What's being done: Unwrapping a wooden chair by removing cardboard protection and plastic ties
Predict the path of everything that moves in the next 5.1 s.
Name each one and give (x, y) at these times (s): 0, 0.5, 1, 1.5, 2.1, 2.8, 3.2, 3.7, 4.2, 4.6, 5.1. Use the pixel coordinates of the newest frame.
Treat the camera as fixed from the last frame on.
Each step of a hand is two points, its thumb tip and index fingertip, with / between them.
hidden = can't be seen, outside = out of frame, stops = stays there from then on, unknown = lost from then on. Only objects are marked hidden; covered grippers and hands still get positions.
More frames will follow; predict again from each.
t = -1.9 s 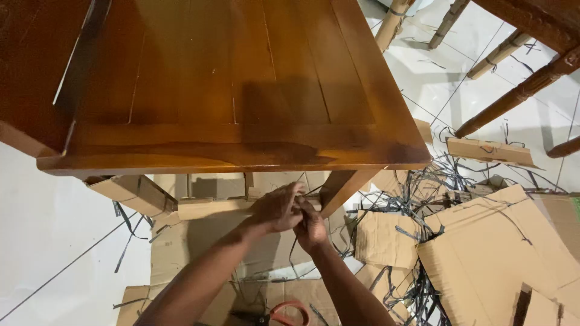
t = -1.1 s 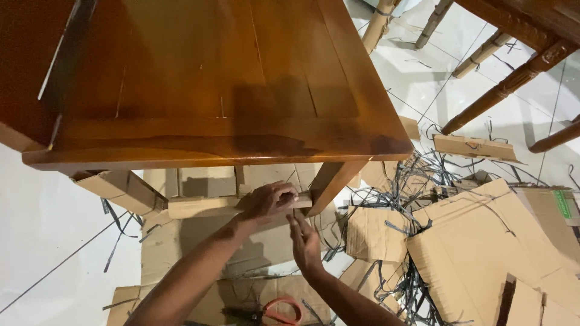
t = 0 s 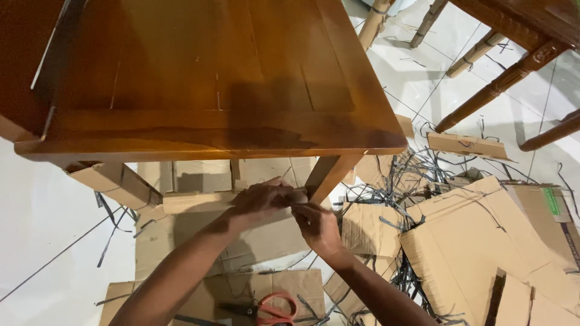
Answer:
black plastic tie string: (292, 205) (287, 205) (289, 201) (289, 203) (294, 199) (290, 203) (298, 203) (293, 200) (291, 197) (289, 190) (291, 198)
left hand: (292, 204)/(295, 195) (285, 200)/(292, 194) (286, 212)/(298, 194) (292, 206)/(297, 194) (291, 200)/(290, 195) (290, 196)/(291, 193) (296, 206)/(297, 196) (297, 193)/(295, 193) (289, 181)/(288, 185) (291, 180)/(292, 183) (291, 181)/(289, 187)
right hand: (295, 212)/(292, 213) (290, 215)/(286, 216) (296, 209)/(294, 209) (294, 211)/(290, 209) (300, 207)/(306, 205) (292, 212)/(285, 211) (300, 207)/(298, 205) (290, 208)/(289, 206) (288, 228)/(290, 219) (285, 214)/(285, 218) (301, 202)/(295, 209)

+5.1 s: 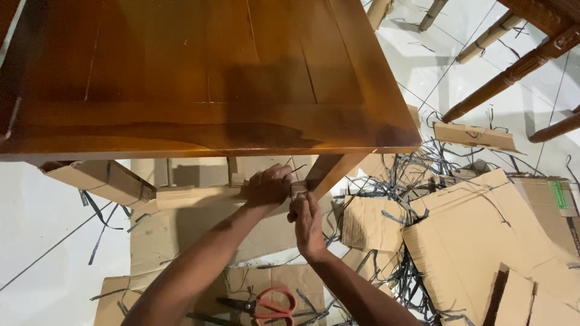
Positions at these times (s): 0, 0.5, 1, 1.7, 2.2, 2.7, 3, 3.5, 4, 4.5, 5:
left hand: (291, 174)/(289, 181) (290, 176)/(290, 182) (293, 182)/(289, 182) (292, 190)/(285, 184) (290, 184)/(283, 184) (294, 185)/(283, 183) (296, 186)/(288, 185) (289, 185)/(287, 175) (291, 185)/(281, 178) (288, 187)/(282, 167) (288, 191)/(286, 166)
right hand: (301, 197)/(295, 204) (291, 203)/(287, 213) (296, 201)/(288, 212) (295, 203)/(287, 213) (297, 202)/(290, 211) (292, 201)/(288, 210) (300, 204)/(293, 207) (294, 207)/(297, 205) (289, 212)/(286, 205) (284, 205)/(287, 207) (291, 197)/(285, 187)

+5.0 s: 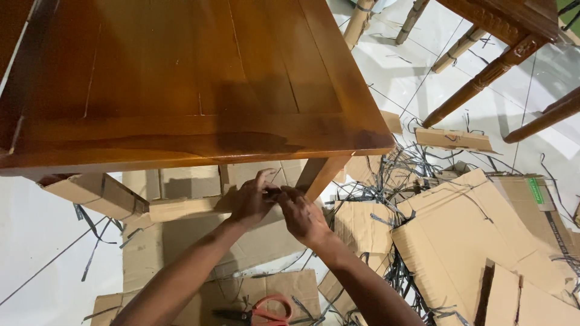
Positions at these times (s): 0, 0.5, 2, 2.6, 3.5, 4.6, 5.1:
left hand: (279, 197)/(277, 173) (283, 198)/(281, 193) (280, 199)/(278, 195) (279, 198)/(277, 194) (278, 198)/(276, 195) (272, 188)/(271, 189) (273, 196)/(273, 192)
right hand: (282, 203)/(277, 193) (290, 205)/(287, 203) (286, 200)/(287, 199) (284, 203)/(283, 203) (285, 202)/(283, 210) (289, 222)/(284, 221) (297, 246)/(294, 249)

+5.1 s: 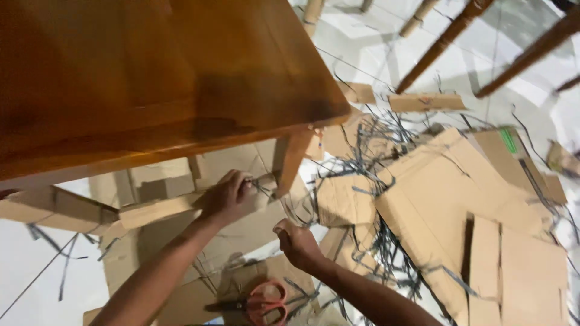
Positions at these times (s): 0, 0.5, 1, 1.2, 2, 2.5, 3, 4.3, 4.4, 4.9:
black plastic tie string: hidden hidden (338, 265) (334, 272) (309, 257) (254, 233) (249, 216) (229, 236) stops
left hand: (248, 185)/(248, 180) (297, 237)/(308, 231) (316, 277)/(320, 277) (323, 278)/(328, 272) (294, 251)/(290, 259) (229, 213)/(227, 203) (222, 205)/(217, 192) (218, 204)/(212, 193) (218, 205)/(213, 194) (228, 194)/(220, 193)
right hand: (280, 230)/(277, 234) (371, 259)/(369, 259) (382, 293)/(366, 282) (368, 275)/(358, 271) (324, 266)/(320, 259) (281, 236)/(273, 233) (248, 226)/(246, 221) (223, 210)/(229, 207) (221, 207)/(230, 205) (224, 212)/(232, 209)

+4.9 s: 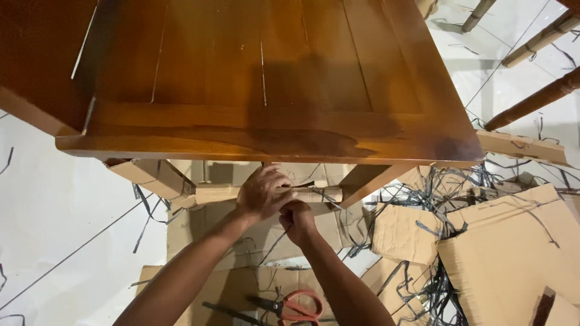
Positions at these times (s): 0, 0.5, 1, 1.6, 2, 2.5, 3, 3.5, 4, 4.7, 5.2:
black plastic tie string: (282, 235) (286, 208) (286, 206) (294, 190) (287, 188) (291, 187) (288, 186) (285, 192) (288, 207) (290, 201) (288, 199)
left hand: (295, 192)/(287, 189) (294, 193)/(286, 189) (293, 199)/(288, 197) (290, 199)/(288, 198) (287, 196)/(288, 189) (293, 199)/(289, 191) (283, 180)/(280, 185) (281, 169)/(278, 170) (307, 176)/(302, 178) (304, 166)/(298, 172) (301, 165)/(296, 170)
right hand: (283, 207)/(292, 207) (288, 216)/(282, 206) (285, 224)/(280, 218) (294, 199)/(296, 195) (290, 201)/(285, 199) (290, 197)/(286, 197) (290, 196)/(289, 196) (289, 216)/(289, 216) (288, 213)/(286, 209) (291, 218)/(289, 218) (293, 221)/(291, 218)

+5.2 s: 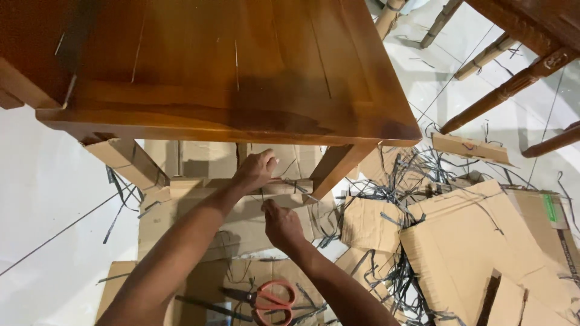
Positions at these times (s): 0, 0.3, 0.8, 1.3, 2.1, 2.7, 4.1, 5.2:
black plastic tie string: (263, 193) (261, 191) (257, 180) (260, 180) (260, 178) (260, 179) (261, 186) (264, 187)
left hand: (275, 159)/(271, 165) (266, 171)/(264, 155) (263, 182)/(258, 159) (259, 183)/(264, 169) (262, 186)/(257, 167) (256, 183)/(256, 177) (261, 182)/(256, 180) (253, 182)/(252, 183)
right hand: (268, 213)/(265, 210) (266, 205)/(261, 207) (256, 198)/(256, 195) (260, 195)/(260, 191) (264, 182)/(263, 187) (262, 189)/(260, 187) (264, 198)/(265, 199) (283, 205)/(286, 207)

